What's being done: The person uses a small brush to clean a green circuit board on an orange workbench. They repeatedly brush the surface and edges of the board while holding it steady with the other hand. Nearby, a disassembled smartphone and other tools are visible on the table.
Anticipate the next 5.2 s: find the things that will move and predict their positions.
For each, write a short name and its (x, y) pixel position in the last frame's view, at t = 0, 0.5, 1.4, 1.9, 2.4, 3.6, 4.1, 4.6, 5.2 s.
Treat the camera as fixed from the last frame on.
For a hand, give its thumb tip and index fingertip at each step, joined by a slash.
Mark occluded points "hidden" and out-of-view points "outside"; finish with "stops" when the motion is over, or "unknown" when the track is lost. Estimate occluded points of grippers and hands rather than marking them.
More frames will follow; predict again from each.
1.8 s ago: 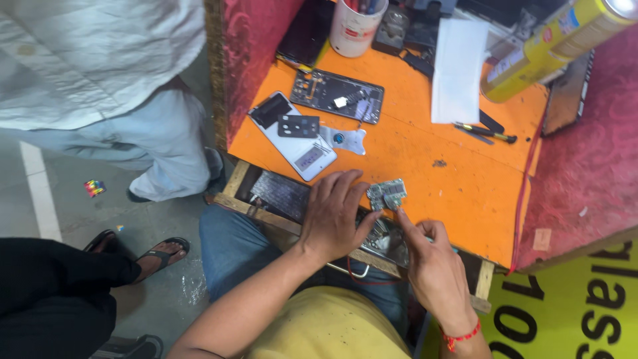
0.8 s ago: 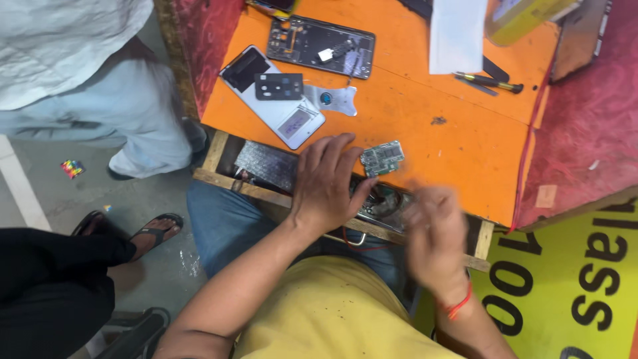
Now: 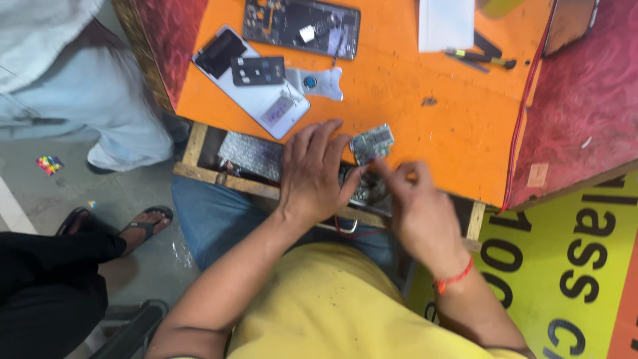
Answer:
purple and teal toothbrush: (377, 162) (372, 161) (350, 222) (388, 190) (395, 188) hidden hidden hidden (366, 158)
right hand: (405, 191)/(385, 151) (398, 196)/(376, 154) (370, 252)/(346, 225) (397, 187)/(384, 153) (407, 176)/(394, 146) (500, 202)/(516, 177) (511, 187)/(525, 168) unknown

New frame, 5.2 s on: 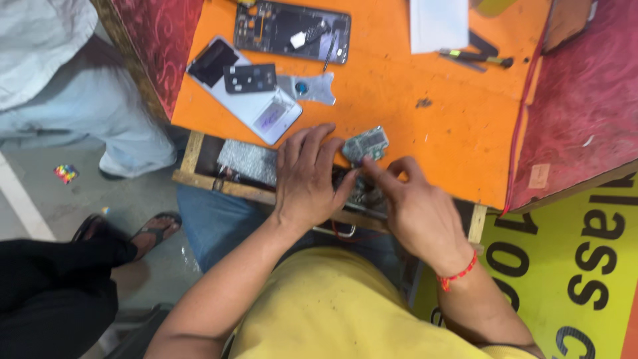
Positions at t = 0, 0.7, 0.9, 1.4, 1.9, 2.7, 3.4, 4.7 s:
purple and teal toothbrush: (365, 162) (367, 158) (368, 152) (367, 159) (371, 159) (388, 157) (378, 157) (373, 161)
right hand: (398, 187)/(374, 154) (401, 189)/(376, 152) (401, 183)/(377, 146) (407, 190)/(380, 152) (406, 194)/(379, 154) (412, 196)/(387, 155) (402, 193)/(379, 154) (408, 193)/(385, 154)

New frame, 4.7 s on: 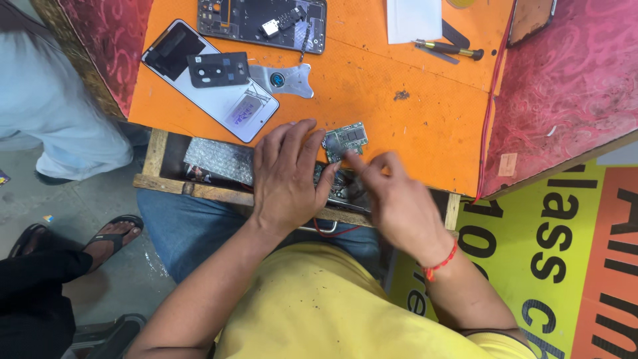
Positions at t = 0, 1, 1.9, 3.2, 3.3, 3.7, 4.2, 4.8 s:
purple and teal toothbrush: (346, 154) (351, 124) (371, 137) (365, 140) (348, 153) (308, 235) (346, 157) (356, 146)
left hand: (335, 166)/(320, 130) (240, 253)/(201, 222) (269, 261)/(261, 239) (335, 164)/(317, 128) (336, 164)/(319, 130) (335, 166)/(318, 132) stops
right hand: (381, 184)/(358, 146) (360, 144)/(354, 117) (371, 153)/(365, 123) (381, 181)/(370, 148) (373, 185)/(356, 151) (324, 246)/(308, 239) (364, 198)/(346, 162) (377, 189)/(357, 150)

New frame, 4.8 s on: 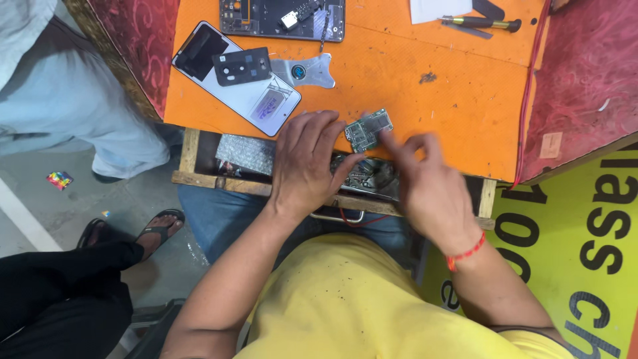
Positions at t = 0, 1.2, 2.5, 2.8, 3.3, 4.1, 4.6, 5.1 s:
purple and teal toothbrush: (382, 134) (391, 128) (393, 123) (390, 135) (384, 142) (382, 139) (394, 138) (408, 127)
left hand: (359, 159)/(340, 123) (360, 160)/(346, 127) (360, 159)/(350, 118) (374, 158)/(352, 122) (368, 156)/(353, 118) (363, 156)/(348, 120) (367, 158)/(351, 122) (368, 161)/(352, 127)
right hand: (406, 177)/(383, 137) (413, 172)/(393, 130) (403, 180)/(384, 136) (412, 178)/(391, 138) (415, 174)/(391, 136) (412, 175)/(386, 134) (419, 179)/(393, 140) (418, 174)/(394, 138)

